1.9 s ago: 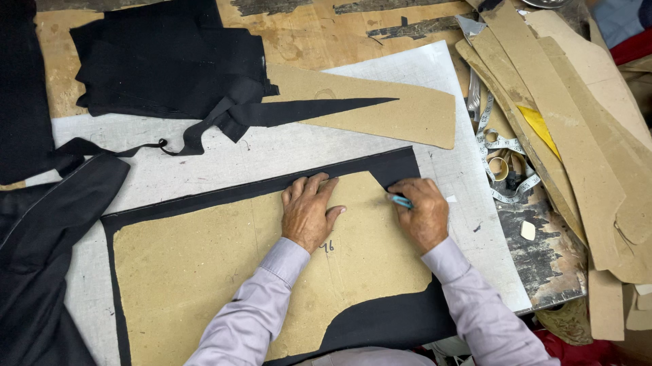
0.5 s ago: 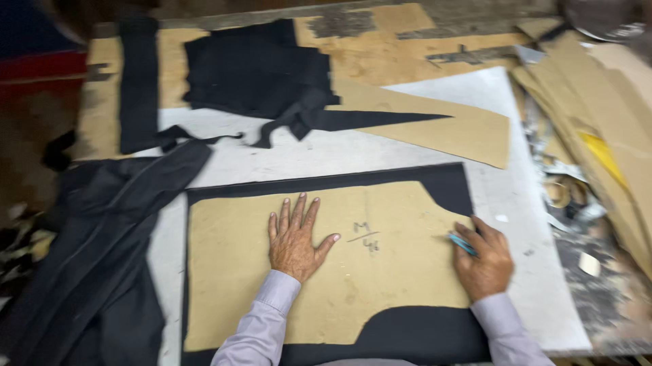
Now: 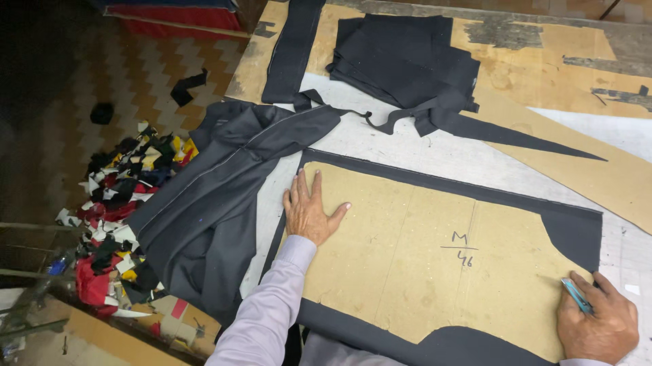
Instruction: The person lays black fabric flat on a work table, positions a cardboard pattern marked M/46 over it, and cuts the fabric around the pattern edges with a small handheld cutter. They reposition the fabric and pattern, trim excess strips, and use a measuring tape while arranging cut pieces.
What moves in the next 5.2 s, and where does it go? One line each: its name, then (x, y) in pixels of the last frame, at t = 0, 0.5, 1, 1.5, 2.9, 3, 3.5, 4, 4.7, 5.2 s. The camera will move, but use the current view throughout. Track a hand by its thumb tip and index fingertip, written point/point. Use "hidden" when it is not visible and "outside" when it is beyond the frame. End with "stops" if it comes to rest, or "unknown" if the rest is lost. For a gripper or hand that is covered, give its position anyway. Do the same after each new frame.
small blue handheld cutter: (577, 296) (578, 296) (588, 297) (593, 299) (604, 305) (604, 308) outside (589, 236) hidden hidden
cardboard pattern marked M/46: (428, 259) (406, 262) (403, 241) (409, 231) (418, 255) (418, 254) (417, 245) stops
left hand: (349, 206)/(316, 169) (343, 209)/(322, 165) (341, 209)/(321, 167) (353, 197)/(339, 169) (361, 205)/(335, 177) (361, 205)/(335, 176) (406, 229)/(392, 194) (545, 237)/(543, 209) (537, 233)/(548, 208) (540, 232)/(549, 209)
right hand: (572, 289)/(576, 278) (570, 284)/(577, 274) (581, 287)/(594, 278) (593, 285)/(602, 278) (604, 298)/(613, 293) (605, 299)/(615, 294) outside (590, 243)/(595, 228) (559, 237)/(564, 225) outside/(640, 283)

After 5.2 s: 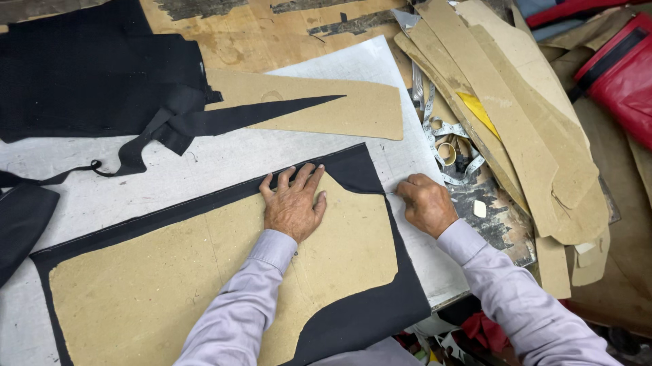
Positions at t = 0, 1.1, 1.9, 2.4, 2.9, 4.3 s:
small blue handheld cutter: hidden (350, 184) (360, 185) (367, 185) (359, 123) (421, 234)
left hand: (323, 195)/(320, 169) (330, 205)/(322, 181) (343, 216)/(323, 183) (343, 217)/(320, 184) (343, 214)/(316, 179) (371, 257)/(365, 214)
right hand: (409, 193)/(399, 191) (351, 185)/(346, 169) (395, 204)/(383, 196) (361, 200)/(368, 178) (349, 136)/(352, 123) (416, 243)/(421, 220)

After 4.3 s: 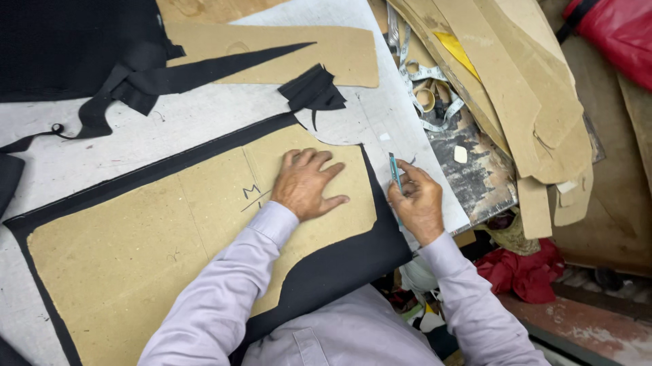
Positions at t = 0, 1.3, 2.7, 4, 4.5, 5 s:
small blue handheld cutter: (395, 174) (390, 251) (453, 195) (540, 65) (543, 62) (479, 160)
stack of long cardboard patterns: (514, 76) (514, 76) (514, 76) (512, 21) (512, 14) (523, 48)
left hand: (346, 199)/(338, 157) (363, 228)/(360, 160) (319, 214)/(310, 175) (211, 240)/(189, 220) (226, 228)/(203, 211) (458, 112)/(448, 103)
right hand: (391, 182)/(395, 160) (390, 256)/(389, 239) (439, 185)/(453, 179) (526, 78)/(529, 53) (536, 77)/(537, 53) (484, 153)/(489, 144)

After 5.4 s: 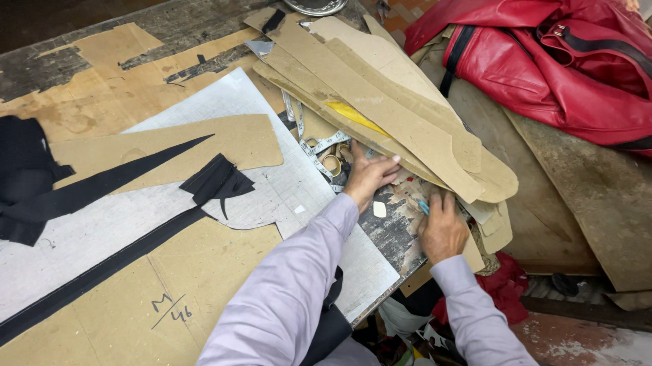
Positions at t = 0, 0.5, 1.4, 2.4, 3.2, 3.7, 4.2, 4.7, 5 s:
small blue handheld cutter: (424, 207) (437, 166) (323, 342) (155, 277) (152, 259) (148, 262) (155, 262) (151, 262) (157, 260)
stack of long cardboard patterns: (392, 112) (383, 104) (234, 137) stops
long straight cardboard strip: (470, 249) (442, 225) (179, 247) (12, 356) (43, 324) (45, 322) (60, 312) (61, 316) (65, 316)
left hand: (400, 154)/(351, 135) (406, 146)/(361, 111) outside/(75, 359) outside outside outside outside outside outside
right hand: (427, 206)/(438, 182) (422, 166)/(435, 139) outside/(310, 323) (154, 293)/(140, 266) (143, 291)/(139, 240) (141, 292)/(135, 243) (147, 290)/(141, 243) (144, 289)/(140, 244) (151, 288)/(147, 245)

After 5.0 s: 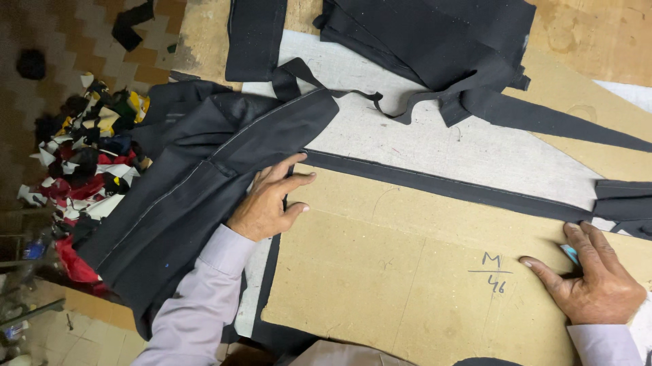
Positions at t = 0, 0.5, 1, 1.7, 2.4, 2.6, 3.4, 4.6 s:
small blue handheld cutter: (570, 254) (430, 192) (508, 215) (636, 253) (537, 204) (618, 147) hidden outside
long straight cardboard strip: (458, 222) (461, 224) (461, 224) (461, 224) (461, 224) (475, 240) (472, 237) outside
long narrow black fabric strip: hidden hidden hidden hidden (399, 170) (436, 118) outside (608, 176)
left hand: (304, 209)/(313, 181) (349, 208)/(318, 180) (344, 209)/(306, 179) (360, 219)/(317, 189) (381, 238)/(347, 185) (381, 239)/(345, 190) (374, 235)/(341, 194) (350, 223)/(292, 198)
right hand: (526, 262)/(574, 232) (440, 207)/(437, 195) (306, 173)/(297, 158) (568, 240)/(561, 221) (523, 213)/(535, 197) (579, 145)/(589, 151) outside outside

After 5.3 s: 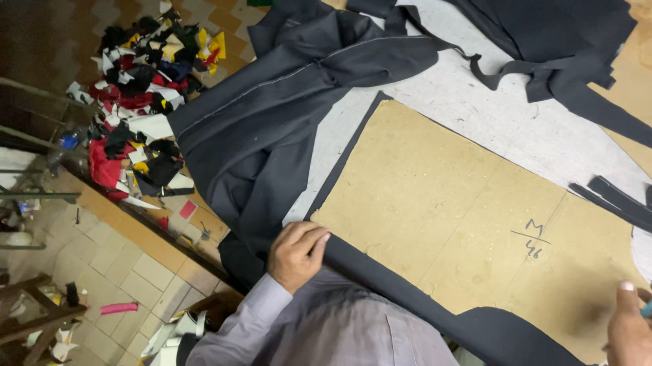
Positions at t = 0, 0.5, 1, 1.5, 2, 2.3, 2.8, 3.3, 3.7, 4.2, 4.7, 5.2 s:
small blue handheld cutter: (647, 309) (348, 185) (386, 237) (396, 262) (405, 288) (484, 351) (478, 341) (546, 322) (570, 334) (593, 361) outside outside
wide curved black fabric offcut: hidden hidden hidden hidden hidden hidden hidden hidden hidden (524, 364) (524, 364) outside
left hand: (326, 236)/(324, 228) (339, 236)/(335, 222) (304, 224)/(316, 210) (313, 212)/(359, 200) (314, 205)/(364, 207) (320, 210)/(367, 208) (346, 231)/(379, 223) (457, 348)/(476, 298) (462, 352)/(481, 300) (464, 358)/(478, 303) (462, 350)/(483, 301) (457, 359)/(479, 301)
right hand: (616, 281)/(624, 281) (372, 190)/(353, 179) (393, 244)/(384, 231) (314, 235)/(300, 218) (367, 272)/(358, 248) (442, 323)/(433, 300) (490, 357)/(481, 337) (498, 343)/(480, 327) (515, 345)/(500, 318) outside outside outside

